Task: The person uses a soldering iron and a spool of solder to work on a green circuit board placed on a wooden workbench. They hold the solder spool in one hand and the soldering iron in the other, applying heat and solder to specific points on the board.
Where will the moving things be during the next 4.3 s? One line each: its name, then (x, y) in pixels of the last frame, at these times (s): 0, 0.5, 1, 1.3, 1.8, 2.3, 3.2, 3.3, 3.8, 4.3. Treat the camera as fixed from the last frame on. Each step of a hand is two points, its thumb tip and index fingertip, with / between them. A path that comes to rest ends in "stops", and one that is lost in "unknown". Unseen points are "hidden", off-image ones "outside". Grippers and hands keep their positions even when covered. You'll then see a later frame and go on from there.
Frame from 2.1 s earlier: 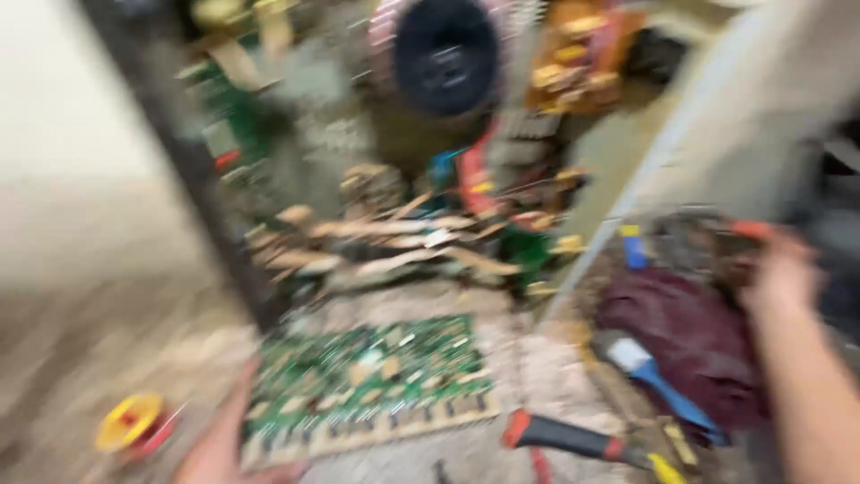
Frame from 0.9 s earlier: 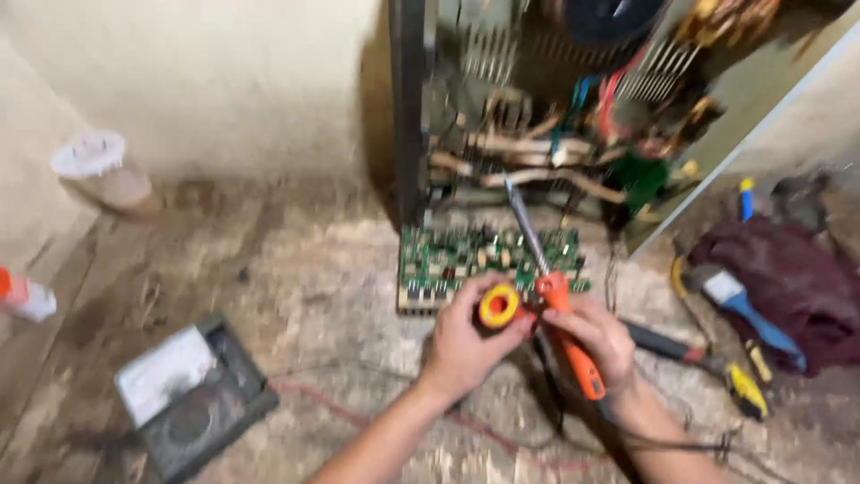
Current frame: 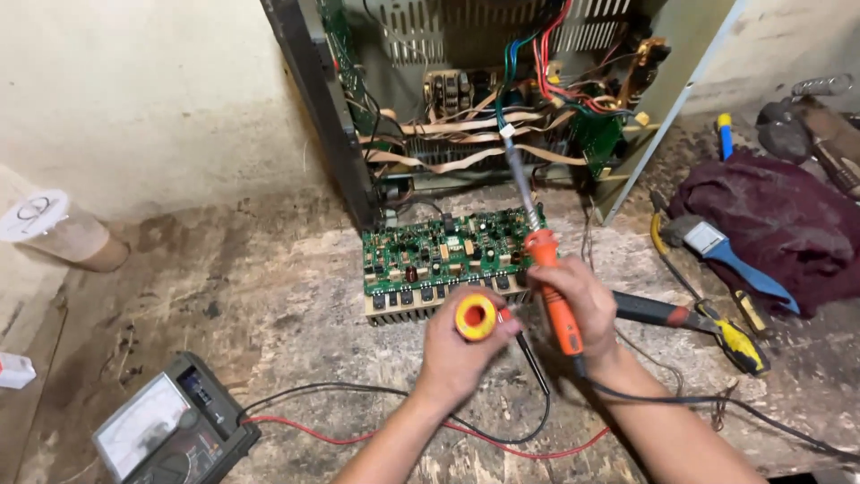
yellow and red solder spool: (476, 317) (435, 281) (458, 283) stops
orange-handled soldering iron: (544, 255) (615, 250) (633, 282) (623, 277) (618, 278) stops
left hand: (519, 330)/(504, 310) (460, 293)/(437, 269) (472, 282)/(452, 266) stops
right hand: (526, 294)/(532, 274) (638, 268)/(632, 240) (670, 277)/(653, 272) (658, 271)/(641, 269) (652, 273)/(634, 269) (647, 274)/(631, 271) stops

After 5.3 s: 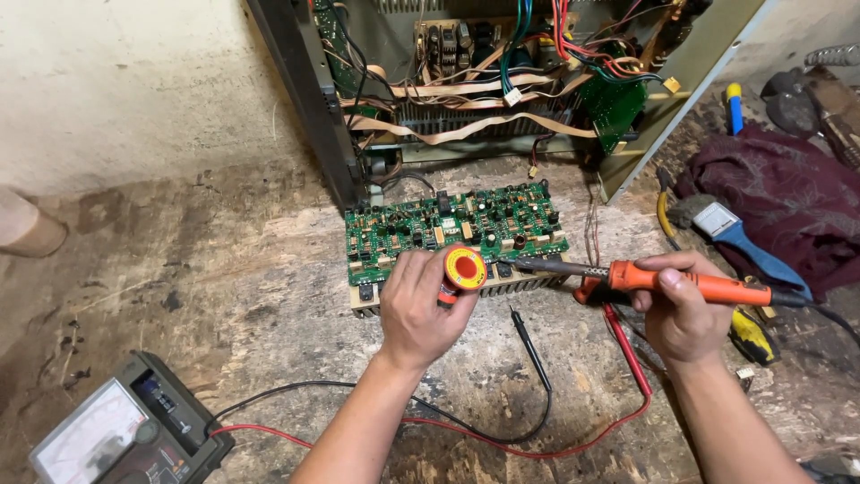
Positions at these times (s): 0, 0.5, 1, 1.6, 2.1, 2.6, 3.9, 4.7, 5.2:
yellow and red solder spool: (464, 270) (472, 273) (478, 270) (479, 270) (481, 269) (479, 269) (478, 252) (481, 254) (484, 254)
orange-handled soldering iron: (628, 276) (645, 273) stops
left hand: (474, 276)/(454, 251) (485, 278)/(460, 252) (490, 276)/(465, 254) (491, 277)/(466, 252) (495, 277)/(469, 253) (491, 275)/(466, 253) (492, 264)/(469, 241) (491, 265)/(471, 253) (494, 264)/(473, 249)
right hand: (666, 274)/(648, 268) (691, 268)/(668, 266) (681, 270)/(661, 266) (678, 262)/(658, 262) stops

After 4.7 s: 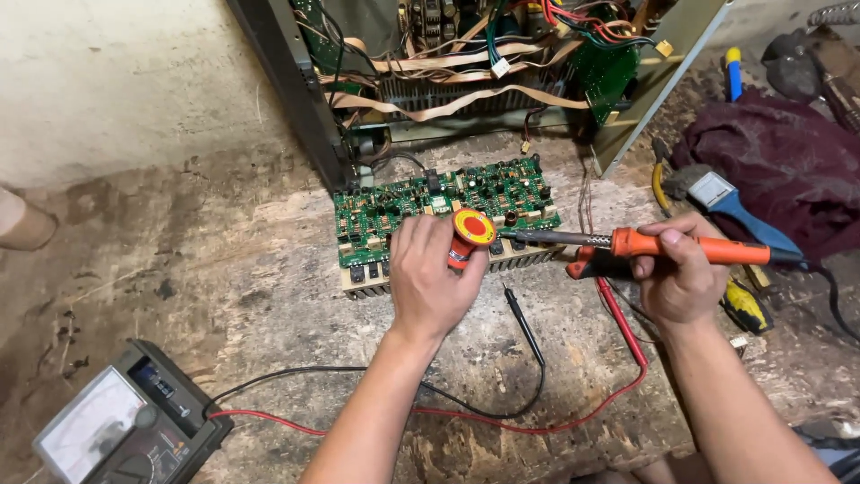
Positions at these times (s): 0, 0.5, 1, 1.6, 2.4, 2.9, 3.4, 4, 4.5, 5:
yellow and red solder spool: (470, 233) (473, 233) (451, 226) (524, 278) (453, 242) (459, 245) stops
orange-handled soldering iron: (630, 243) (631, 244) (674, 229) (580, 274) (677, 222) (650, 233) stops
left hand: (480, 243)/(460, 232) (483, 242)/(462, 228) (477, 235)/(451, 223) (551, 291)/(538, 275) (470, 250)/(443, 229) (464, 266)/(449, 238) stops
right hand: (670, 234)/(652, 236) (670, 235)/(652, 236) (722, 228)/(696, 228) (576, 305)/(577, 294) (716, 219)/(697, 216) (692, 226)/(665, 219) (687, 226)/(662, 220) stops

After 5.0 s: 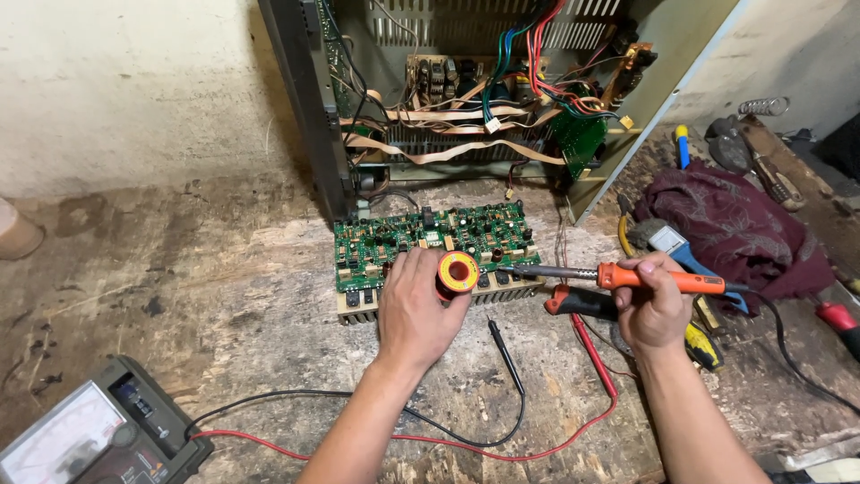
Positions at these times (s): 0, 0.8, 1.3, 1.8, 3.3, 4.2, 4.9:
left hand: (459, 293)/(445, 266) (462, 293)/(447, 266) (461, 292)/(446, 266) (460, 292)/(446, 267) (475, 290)/(458, 269) stops

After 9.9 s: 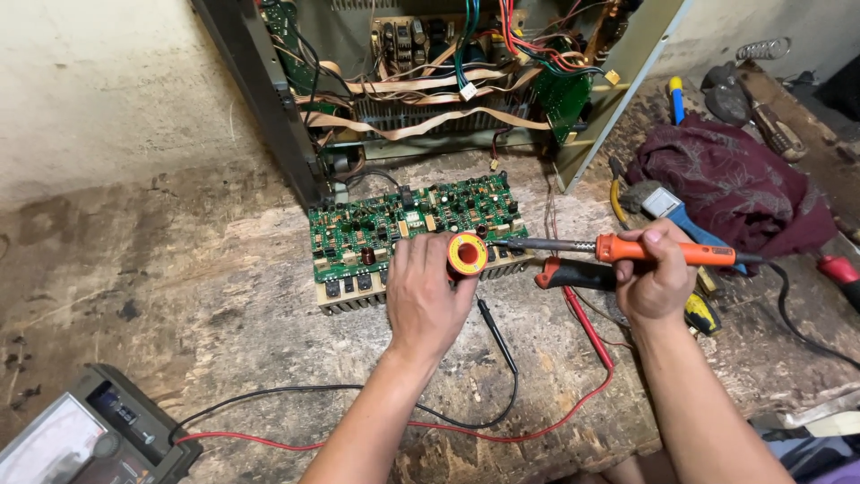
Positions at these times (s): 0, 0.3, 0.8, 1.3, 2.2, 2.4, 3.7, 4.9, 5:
orange-handled soldering iron: (614, 249) (616, 257) (588, 316) (570, 333) (574, 328) stops
right hand: (652, 238)/(634, 237) (651, 251)/(635, 249) (615, 321)/(602, 313) (587, 350)/(584, 334) (593, 350)/(591, 329) stops

